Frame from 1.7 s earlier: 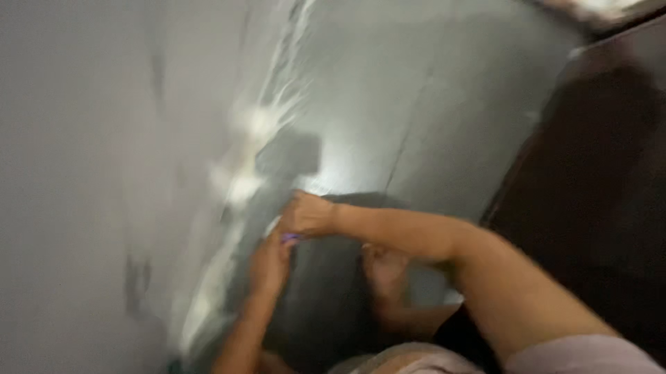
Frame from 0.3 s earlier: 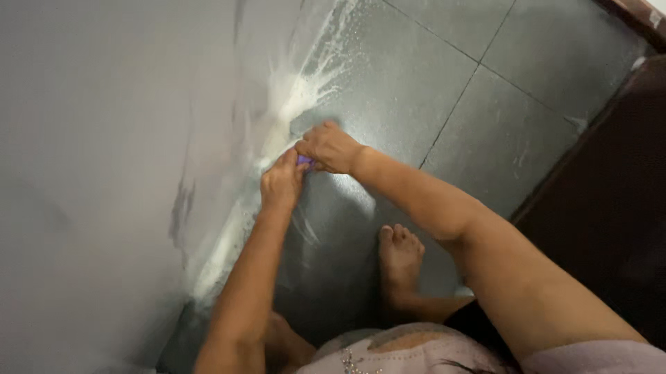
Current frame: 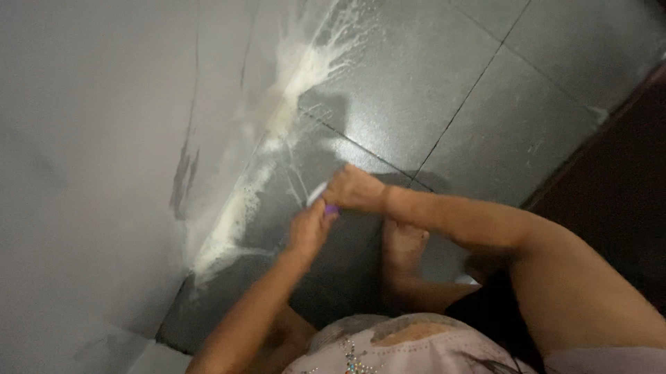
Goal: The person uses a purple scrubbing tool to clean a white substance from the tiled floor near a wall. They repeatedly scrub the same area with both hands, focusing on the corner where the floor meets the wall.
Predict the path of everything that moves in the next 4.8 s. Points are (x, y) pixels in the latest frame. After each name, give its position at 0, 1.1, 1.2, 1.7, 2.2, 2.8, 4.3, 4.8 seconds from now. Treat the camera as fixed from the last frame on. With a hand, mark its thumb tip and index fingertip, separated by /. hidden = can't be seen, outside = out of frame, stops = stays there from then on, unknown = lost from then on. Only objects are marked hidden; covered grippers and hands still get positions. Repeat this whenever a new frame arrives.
purple scrub brush: (329, 205) (332, 253) (325, 243) (273, 179) (328, 234) (279, 161) (362, 167) (334, 100)
left hand: (337, 217)/(327, 213) (343, 266)/(335, 257) (331, 256)/(322, 252) (278, 185)/(267, 189) (335, 246)/(325, 243) (279, 166)/(273, 167) (365, 180)/(358, 174) (334, 107)/(326, 97)
right hand: (330, 198)/(334, 198) (328, 244)/(334, 244) (319, 235)/(327, 236) (270, 169)/(273, 170) (323, 226)/(332, 228) (285, 162)/(277, 148) (363, 165)/(360, 162) (330, 100)/(340, 96)

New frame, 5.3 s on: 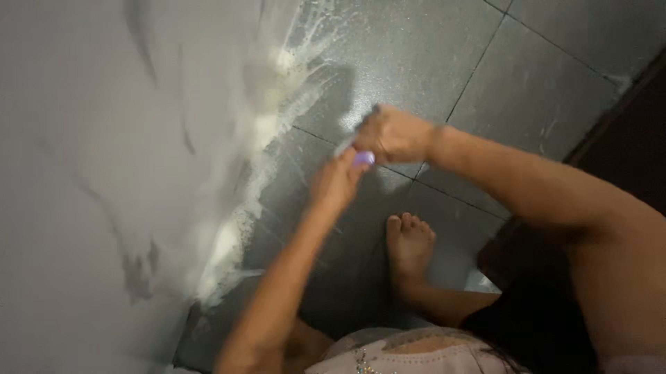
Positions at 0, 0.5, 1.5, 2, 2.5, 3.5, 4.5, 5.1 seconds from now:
purple scrub brush: (361, 156) (321, 77) (319, 156) (343, 247) (284, 150) (328, 80) (345, 135) (312, 133)
left hand: (366, 166)/(356, 165) (317, 84)/(312, 71) (320, 158)/(312, 162) (355, 256)/(342, 251) (288, 156)/(277, 151) (322, 85)/(317, 79) (345, 143)/(337, 143) (310, 140)/(300, 131)
right hand: (362, 161)/(358, 155) (325, 80)/(324, 71) (316, 165)/(319, 150) (334, 241)/(342, 240) (298, 154)/(282, 139) (326, 89)/(332, 78) (332, 138)/(346, 130) (304, 140)/(305, 122)

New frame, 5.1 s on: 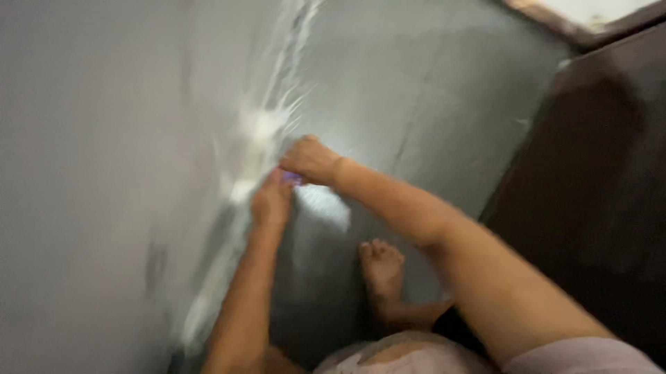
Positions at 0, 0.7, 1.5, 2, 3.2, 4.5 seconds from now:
purple scrub brush: (290, 176) (275, 147) (302, 223) (308, 222) (328, 261) (325, 156)
left hand: (289, 182)/(281, 175) (275, 151)/(269, 152) (307, 232)/(299, 232) (315, 233)/(307, 236) (339, 271)/(330, 274) (325, 165)/(314, 169)
right hand: (284, 181)/(284, 167) (288, 152)/(275, 138) (303, 227)/(301, 222) (307, 225)/(308, 217) (324, 257)/(328, 254) (312, 159)/(322, 152)

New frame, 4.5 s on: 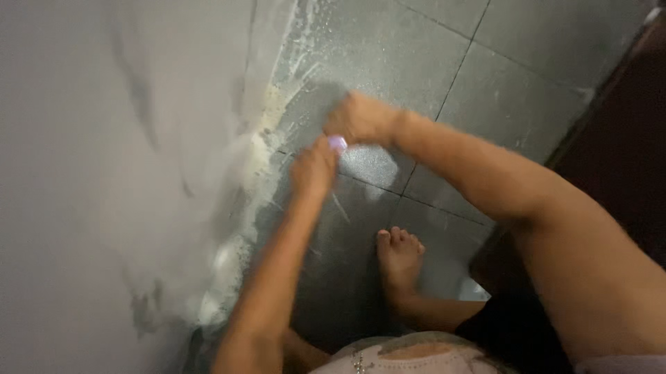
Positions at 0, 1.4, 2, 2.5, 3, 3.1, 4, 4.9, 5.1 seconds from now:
purple scrub brush: (337, 141) (316, 46) (345, 223) (296, 126) (307, 190) (317, 211) (308, 200) (269, 182) (308, 229)
left hand: (337, 150)/(324, 154) (315, 53)/(303, 52) (356, 234)/(347, 236) (301, 127)/(290, 128) (313, 197)/(304, 193) (321, 216)/(311, 211) (309, 199)/(305, 199) (272, 188)/(262, 188) (311, 233)/(302, 230)
right hand: (323, 147)/(334, 138) (305, 55)/(318, 39) (345, 222)/(346, 218) (301, 138)/(296, 118) (314, 202)/(305, 184) (310, 228)/(311, 202) (299, 207)/(306, 194) (273, 183)/(269, 170) (308, 221)/(311, 218)

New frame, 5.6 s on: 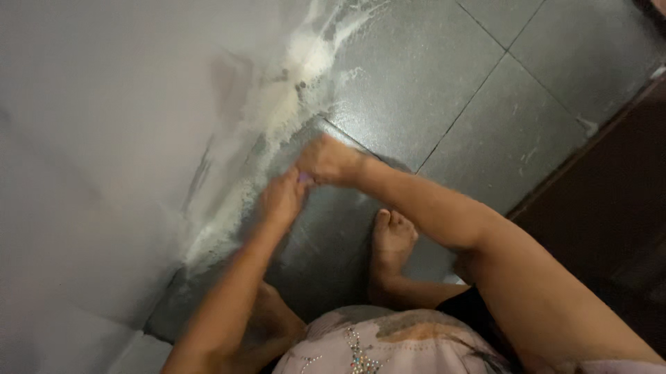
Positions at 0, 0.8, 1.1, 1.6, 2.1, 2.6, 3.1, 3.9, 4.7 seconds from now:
purple scrub brush: (305, 175) (384, 176) (365, 79) (346, 101) (333, 185) (320, 142) (330, 185) (330, 213) (310, 171)
left hand: (304, 183)/(298, 184) (388, 188)/(378, 186) (364, 85)/(357, 76) (347, 111)/(338, 100) (336, 192)/(328, 188) (328, 150)/(315, 137) (337, 190)/(329, 189) (337, 224)/(328, 224) (311, 176)/(308, 177)
right hand: (297, 180)/(305, 172) (382, 176)/(383, 169) (353, 76)/(367, 74) (342, 104)/(351, 96) (327, 202)/(326, 178) (310, 153)/(323, 138) (327, 180)/(330, 175) (330, 210)/(333, 205) (305, 176)/(309, 170)

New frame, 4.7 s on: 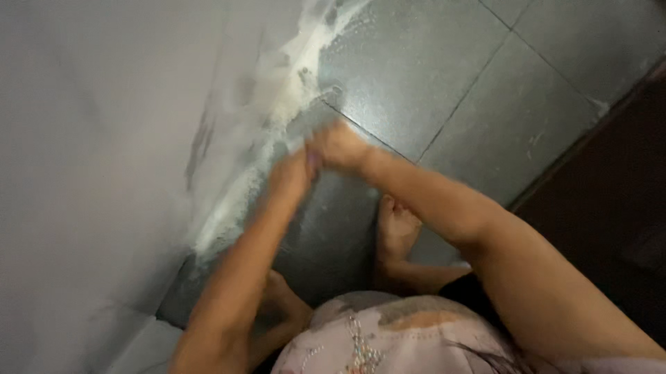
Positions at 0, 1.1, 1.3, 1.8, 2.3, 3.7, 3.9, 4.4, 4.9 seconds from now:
purple scrub brush: (311, 156) (352, 197) (343, 179) (288, 118) (366, 180) (293, 116) (294, 131) (313, 199) (281, 131)
left hand: (311, 160)/(310, 162) (361, 209)/(351, 209) (354, 185)/(345, 184) (293, 119)/(285, 113) (373, 193)/(362, 186) (300, 116)/(291, 115) (301, 136)/(291, 125) (319, 210)/(313, 215) (286, 136)/(277, 129)
right hand: (306, 160)/(310, 155) (354, 196)/(356, 192) (341, 175)/(348, 174) (303, 127)/(290, 105) (364, 183)/(366, 175) (304, 127)/(293, 103) (292, 139)/(294, 120) (316, 203)/(318, 196) (287, 137)/(284, 118)

